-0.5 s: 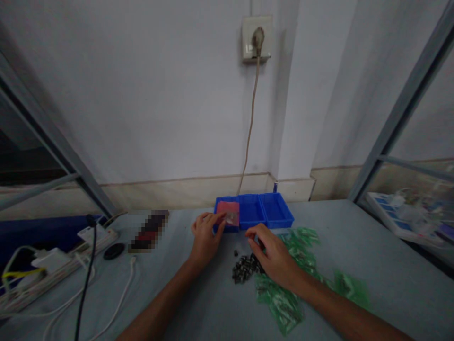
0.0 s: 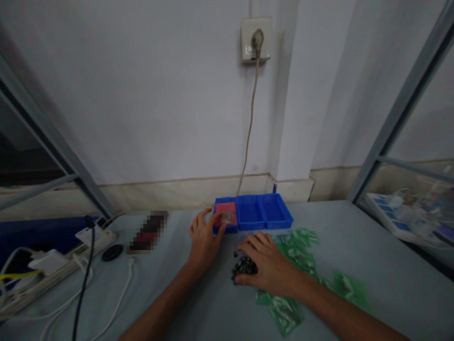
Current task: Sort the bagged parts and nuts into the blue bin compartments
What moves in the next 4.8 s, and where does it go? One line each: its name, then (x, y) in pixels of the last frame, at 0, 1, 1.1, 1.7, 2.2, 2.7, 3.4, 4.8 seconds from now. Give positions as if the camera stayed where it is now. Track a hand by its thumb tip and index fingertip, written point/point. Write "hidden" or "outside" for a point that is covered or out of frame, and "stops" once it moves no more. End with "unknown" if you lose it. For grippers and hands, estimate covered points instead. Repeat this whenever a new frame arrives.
pile of metal nuts: (244, 267) (242, 256) (243, 254) (244, 250) (251, 256) (256, 257) stops
left hand: (224, 223)/(221, 213) (251, 276)/(241, 252) (249, 276)/(241, 249) (242, 257)/(240, 242) (245, 254)/(244, 247) (246, 254)/(247, 248) (242, 253)/(241, 251) (242, 247)/(246, 243)
right hand: (235, 285)/(237, 253) (248, 255)/(249, 246) (250, 251)/(251, 244) (251, 252)/(250, 246) (252, 239)/(251, 237) (259, 221)/(257, 222) (257, 226)/(256, 221) (256, 228)/(254, 224)

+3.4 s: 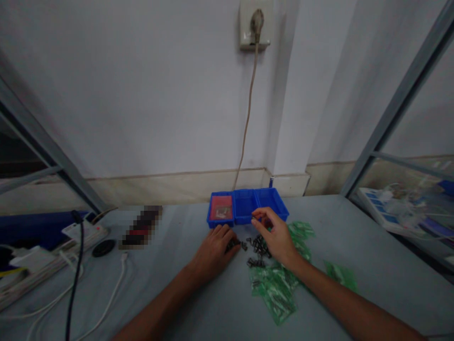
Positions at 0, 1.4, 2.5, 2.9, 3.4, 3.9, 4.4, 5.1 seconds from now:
left hand: (238, 246)/(237, 245) (238, 241)/(242, 236) (230, 244)/(233, 238) (229, 242)/(233, 240) (228, 240)/(233, 237) (232, 246)/(228, 237) (225, 245)/(224, 243) (225, 244)/(227, 246)

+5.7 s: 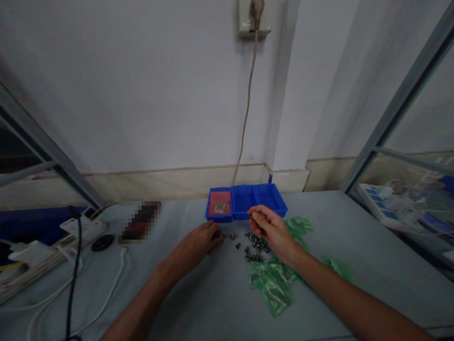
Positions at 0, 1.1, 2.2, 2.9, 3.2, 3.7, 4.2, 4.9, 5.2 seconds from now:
left hand: (220, 239)/(220, 241) (218, 237)/(222, 237) (210, 243)/(208, 246) (210, 243)/(210, 242) (208, 250)/(203, 252) (205, 245)/(205, 246) (203, 237)/(208, 231) (221, 255)/(224, 255) (219, 253)/(222, 251)
right hand: (253, 213)/(249, 214) (249, 220)/(247, 215) (248, 219)/(243, 223) (254, 214)/(251, 216) (254, 216)/(247, 210) (246, 234)/(247, 234) (250, 214)/(251, 217) (251, 215)/(248, 211) (253, 212)/(250, 213)

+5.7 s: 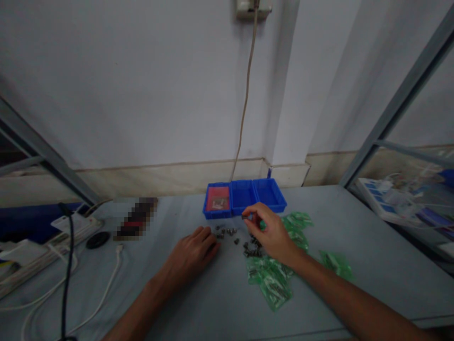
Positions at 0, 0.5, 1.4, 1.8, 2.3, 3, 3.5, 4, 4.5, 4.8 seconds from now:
pile of metal nuts: (248, 242) (249, 240) (237, 237) (253, 240) stops
small dark metal nut: (248, 217) (248, 211) (247, 202) stops
left hand: (219, 245)/(214, 249) (216, 239)/(214, 238) (222, 239)/(222, 228) (237, 251)/(252, 244) (241, 253)/(243, 249) (227, 236)/(231, 232) (242, 252)/(259, 246) (247, 251)/(253, 249) (247, 256)/(257, 249) (247, 255)/(252, 254)
right hand: (246, 220)/(243, 217) (258, 206)/(251, 205) (238, 235)/(238, 235) (253, 203)/(255, 208) (252, 205)/(253, 203) (262, 196)/(261, 213) (251, 207)/(257, 207) (254, 206)/(251, 207) (250, 210)/(249, 204) (255, 202)/(250, 205)

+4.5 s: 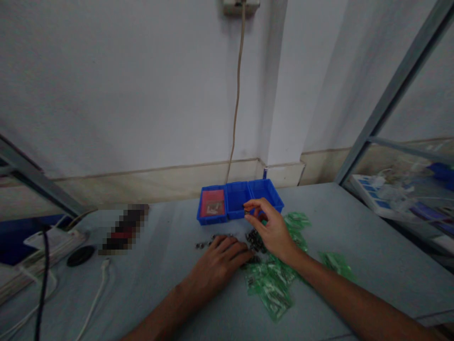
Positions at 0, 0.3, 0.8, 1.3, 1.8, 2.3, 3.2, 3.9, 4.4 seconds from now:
left hand: (245, 264)/(255, 256) (244, 263)/(250, 261) (239, 254)/(242, 252) (234, 247)/(237, 244) (237, 252)/(250, 242) (239, 252)/(247, 245) (237, 246)/(240, 246) (243, 257)/(256, 251) (243, 261)/(251, 260)
right hand: (246, 215)/(244, 208) (250, 207)/(245, 209) (241, 221)/(248, 216) (255, 202)/(254, 205) (249, 227)/(242, 227) (250, 235)/(249, 238) (255, 201)/(251, 203) (258, 202)/(256, 201) (258, 201)/(256, 200)

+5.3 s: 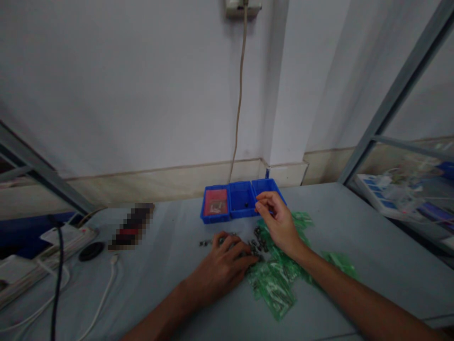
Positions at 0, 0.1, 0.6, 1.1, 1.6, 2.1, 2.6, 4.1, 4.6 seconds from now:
green bag of metal parts: (277, 292) (279, 295) (279, 296) (279, 298) (281, 300) (284, 304) stops
left hand: (250, 265)/(260, 260) (253, 268)/(261, 261) (249, 263)/(251, 261) (254, 277)/(259, 272) (246, 280)/(263, 275) (242, 286)/(261, 282) (263, 302)/(265, 281) (251, 277)/(252, 276) (250, 273)/(255, 274)
right hand: (257, 203)/(258, 200) (257, 204)/(257, 200) (256, 205)/(257, 201) (251, 208)/(252, 207) (254, 206)/(252, 207) (252, 206)/(249, 206) (252, 206)/(249, 207) (246, 217)/(249, 210) (254, 206)/(251, 209)

